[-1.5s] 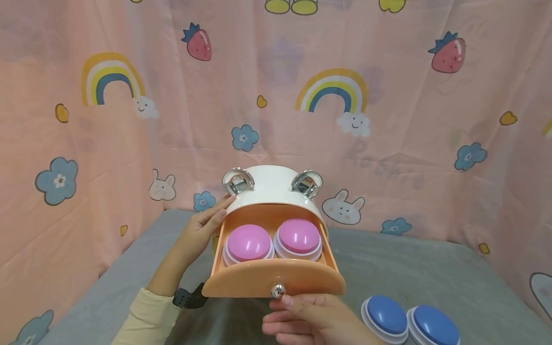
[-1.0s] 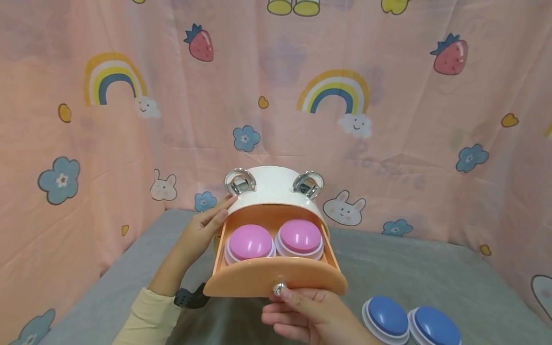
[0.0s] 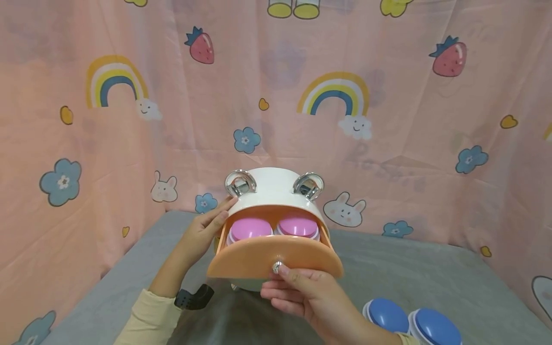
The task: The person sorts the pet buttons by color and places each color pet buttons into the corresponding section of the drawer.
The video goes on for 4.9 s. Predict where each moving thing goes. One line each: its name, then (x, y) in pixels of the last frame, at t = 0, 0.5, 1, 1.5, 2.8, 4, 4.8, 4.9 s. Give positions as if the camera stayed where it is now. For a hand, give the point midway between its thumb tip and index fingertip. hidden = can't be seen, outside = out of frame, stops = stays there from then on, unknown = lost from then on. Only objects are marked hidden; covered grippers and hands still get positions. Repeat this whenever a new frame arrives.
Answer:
orange drawer: (275, 248) (274, 241) (273, 237) (273, 234) (272, 224) stops
yellow drawer: hidden (257, 264) (257, 264) (257, 264) (257, 264) (270, 256) (272, 266) (273, 268)
right hand: (280, 268) (278, 256) (275, 250) (276, 243) (276, 233) (275, 259) (276, 279) (277, 283)

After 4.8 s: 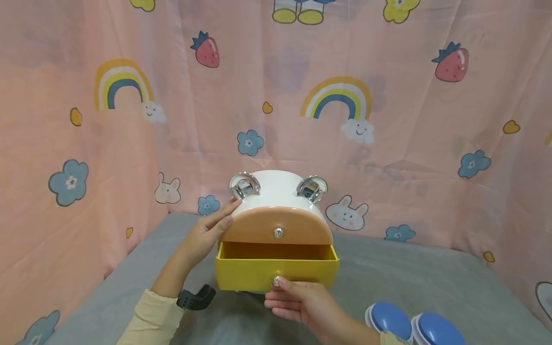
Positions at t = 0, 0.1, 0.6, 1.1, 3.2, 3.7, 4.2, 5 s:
yellow drawer: (277, 266) (277, 269) (278, 274) (278, 283) hidden (278, 295) stops
right hand: (280, 281) (280, 284) (281, 293) (280, 315) unknown

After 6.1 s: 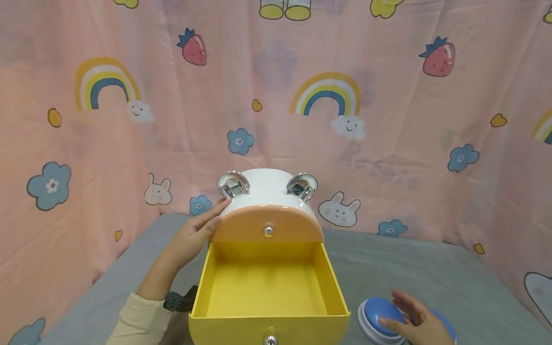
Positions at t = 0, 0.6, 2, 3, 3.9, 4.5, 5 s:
blue pet button: (381, 320) (381, 320) (380, 321) (382, 293) (336, 267) (311, 271) (290, 270)
right hand: (389, 300) (387, 312) (387, 318) (394, 279) (355, 251) (328, 255) (306, 254)

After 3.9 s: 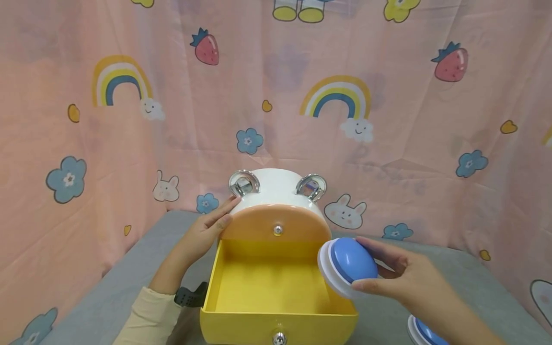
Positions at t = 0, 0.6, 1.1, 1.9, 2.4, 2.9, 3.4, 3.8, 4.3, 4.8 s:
blue pet button: (348, 267) (326, 270) (305, 269) (281, 265) (259, 273) (248, 282) (244, 283) (243, 286) (242, 291) (243, 291)
right hand: (363, 253) (337, 255) (315, 254) (290, 254) (269, 262) (255, 270) (252, 272) (250, 276) stops

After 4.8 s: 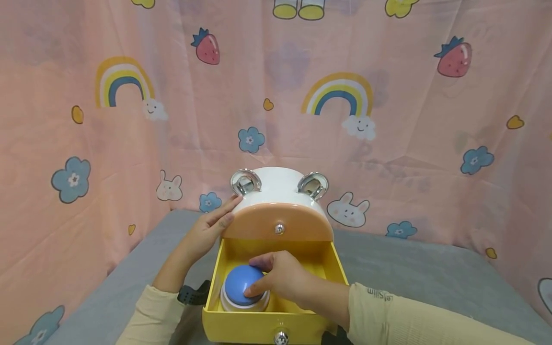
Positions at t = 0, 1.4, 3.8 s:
right hand: (255, 276) (382, 271) (454, 322)

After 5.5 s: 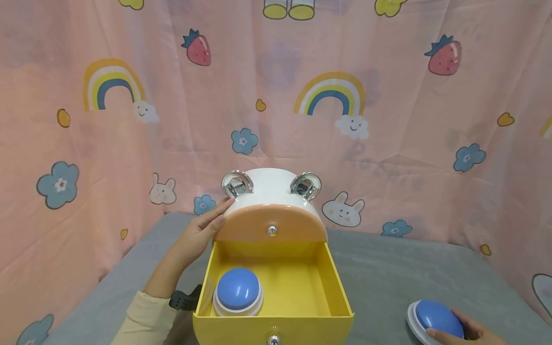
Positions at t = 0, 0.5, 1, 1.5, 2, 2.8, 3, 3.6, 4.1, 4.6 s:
blue pet button: hidden (443, 310) (423, 300) (400, 287) (368, 271) (329, 263) (323, 263) (304, 271) (293, 278) (291, 283)

